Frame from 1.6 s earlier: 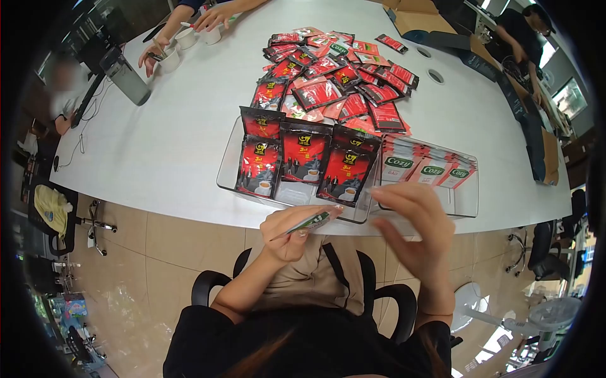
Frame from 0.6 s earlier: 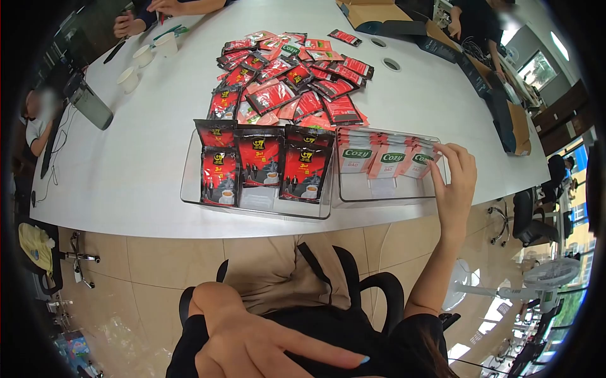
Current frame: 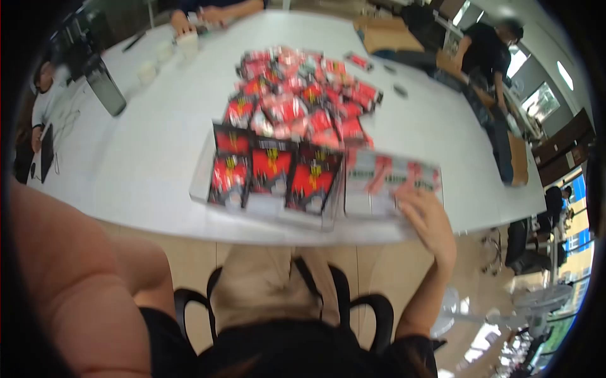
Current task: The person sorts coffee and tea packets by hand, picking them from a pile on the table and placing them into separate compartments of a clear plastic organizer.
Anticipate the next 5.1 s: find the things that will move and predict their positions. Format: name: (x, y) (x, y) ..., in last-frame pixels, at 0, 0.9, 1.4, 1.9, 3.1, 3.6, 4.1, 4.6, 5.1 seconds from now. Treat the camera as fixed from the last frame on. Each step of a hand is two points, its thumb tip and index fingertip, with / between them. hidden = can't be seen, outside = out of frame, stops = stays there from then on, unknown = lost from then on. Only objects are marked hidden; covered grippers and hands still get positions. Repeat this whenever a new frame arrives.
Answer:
red and black coffee packet: hidden hidden hidden (357, 74) (283, 173) (241, 198) (227, 170) (221, 182) (221, 174)
red and black coffee packet: hidden hidden hidden hidden (136, 166) (152, 162) stops
left hand: (144, 215)/(105, 172) (183, 182)/(177, 165) (242, 215)/(224, 161) (241, 216)/(227, 165) (140, 178)/(141, 156) (150, 172)/(160, 154) stops
right hand: (401, 208)/(399, 196) (378, 120)/(381, 111) (340, 101)/(336, 80) (359, 81)/(359, 68) (274, 173)/(276, 129) (260, 205)/(231, 170) (239, 160)/(217, 121) (236, 193)/(207, 145) (229, 160)/(191, 127)

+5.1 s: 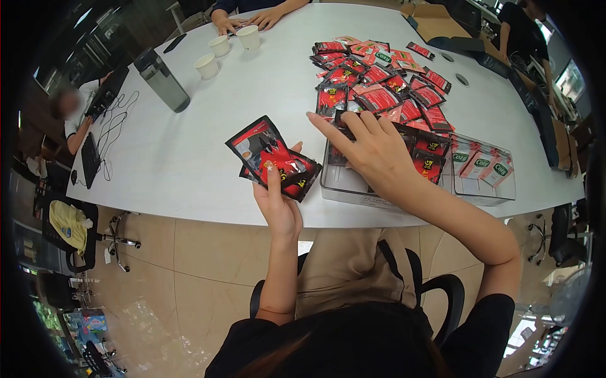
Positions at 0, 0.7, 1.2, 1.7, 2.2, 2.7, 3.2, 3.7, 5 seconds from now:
red and black coffee packet: (347, 161) (351, 149) (351, 149) (351, 149) (351, 149) (351, 149) (351, 149) (351, 149) hidden
red and black coffee packet: (260, 151) (267, 150) (284, 157) (379, 209) (427, 176) (440, 148) (408, 161) (412, 157) (412, 157)
red and black coffee packet: (295, 176) (300, 177) (307, 188) (344, 215) (354, 210) (338, 206) (338, 204) (347, 201) (367, 151)
left hand: (267, 163)/(266, 142) (266, 164)/(265, 143) (286, 168)/(277, 151) (369, 224)/(357, 197) (367, 224)/(344, 179) (336, 210)/(324, 190) (333, 210)/(322, 190) (336, 209)/(313, 185) (350, 164)/(373, 110)
right hand: (354, 147)/(321, 112) (390, 212)/(387, 183) (394, 202)/(398, 168) (385, 205)/(387, 172) (432, 170)/(441, 138) (452, 155)/(448, 145) (398, 199)/(402, 176) (391, 196)/(389, 171) (391, 200)/(394, 173)

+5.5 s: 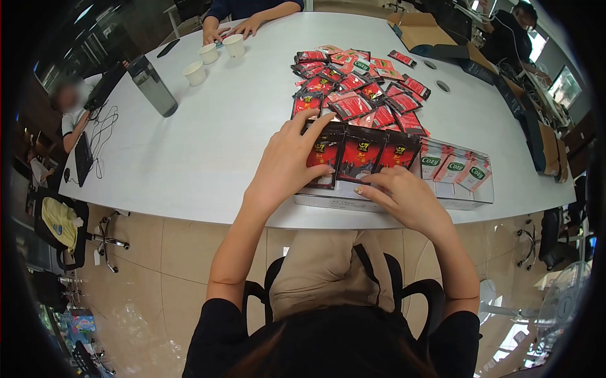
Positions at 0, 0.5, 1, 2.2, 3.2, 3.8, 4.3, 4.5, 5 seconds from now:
red and black coffee packet: (323, 158) (315, 170) stops
stack of red and black coffee packets: hidden hidden hidden (306, 108) (306, 108) (306, 108) (307, 93) (308, 89) (302, 87)
left hand: (326, 167)/(331, 115) (302, 165)/(294, 132) (297, 172)/(295, 132) (297, 170)/(293, 138) outside (322, 180)/(310, 141) (315, 182)/(304, 145) stops
right hand: (361, 193)/(367, 180) (352, 199)/(356, 182) (323, 206)/(325, 176) (473, 310)/(479, 296) (407, 312)/(387, 303) (326, 105)/(332, 75) (315, 92)/(322, 69) (316, 83)/(319, 65) (314, 75)/(313, 61)

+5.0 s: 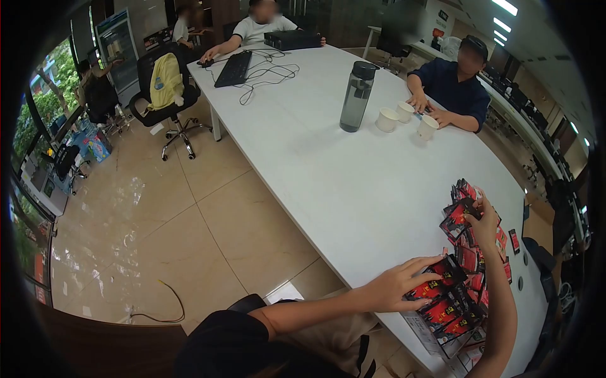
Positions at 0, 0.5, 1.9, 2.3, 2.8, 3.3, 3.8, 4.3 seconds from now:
red and black coffee packet: hidden hidden (479, 322) (438, 305) (428, 292) (432, 283) (424, 290) (424, 290)
stack of red and black coffee packets: (458, 220) (462, 290) (402, 249) (404, 244) (401, 245) (402, 246) (403, 247) (406, 250)
left hand: (424, 302)/(440, 276) (405, 319)/(416, 255) (397, 251)/(403, 238) (397, 238)/(407, 240) (394, 238)/(405, 239) (395, 239)/(405, 241) (395, 240)/(404, 242) (402, 245)/(407, 242)
right hand: (468, 216)/(477, 207) (469, 303)/(477, 301) (488, 332)/(496, 319) (452, 313)/(460, 300) (416, 315)/(416, 306) (413, 309)/(425, 286) (428, 332)/(430, 325) (426, 335)/(435, 320)

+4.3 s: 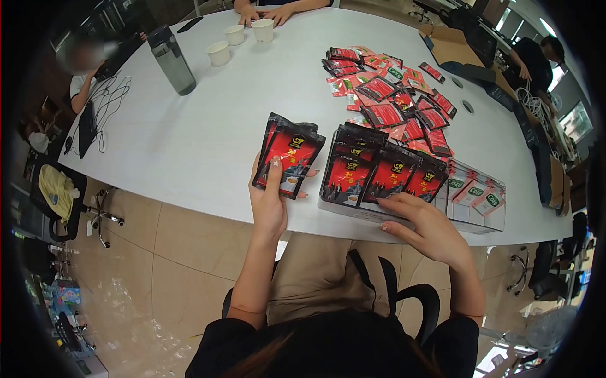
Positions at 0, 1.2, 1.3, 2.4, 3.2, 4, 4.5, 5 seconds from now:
stack of red and black coffee packets: (288, 156) (407, 188) (375, 186) (350, 191) (347, 191) (356, 186) stops
left hand: (273, 157)/(283, 148) (287, 371)/(315, 326) outside unknown
right hand: (386, 227)/(386, 202) (421, 189)/(435, 172) (396, 179)/(399, 164) (351, 194)/(358, 189) (358, 200)/(353, 182) unknown

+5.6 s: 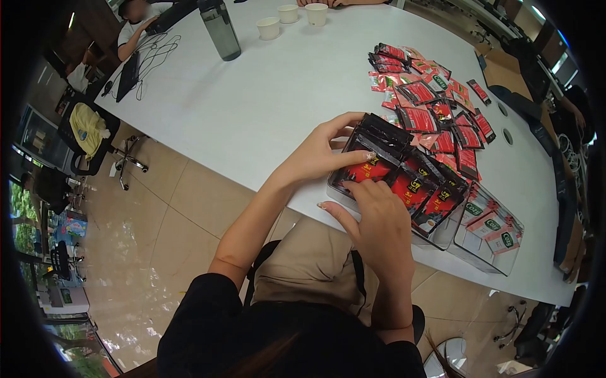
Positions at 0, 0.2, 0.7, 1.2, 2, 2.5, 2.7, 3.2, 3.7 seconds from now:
red and black coffee packet: (417, 93) (417, 93) (417, 93) (417, 93) (417, 93) (417, 93) (432, 89) (436, 78) (430, 69)
left hand: (370, 159)/(370, 120) (370, 156)/(371, 124) (369, 150)/(369, 125) (372, 155)/(369, 125) (364, 134)/(370, 123) (398, 99)/(402, 94) (416, 112)/(421, 100) (416, 85)/(428, 76) (416, 92)/(414, 75)
right hand: (326, 206)/(352, 188) (324, 211)/(354, 186) (373, 223)/(399, 217) (368, 220)/(395, 204) (391, 222)/(401, 214) (396, 225)/(400, 214) stops

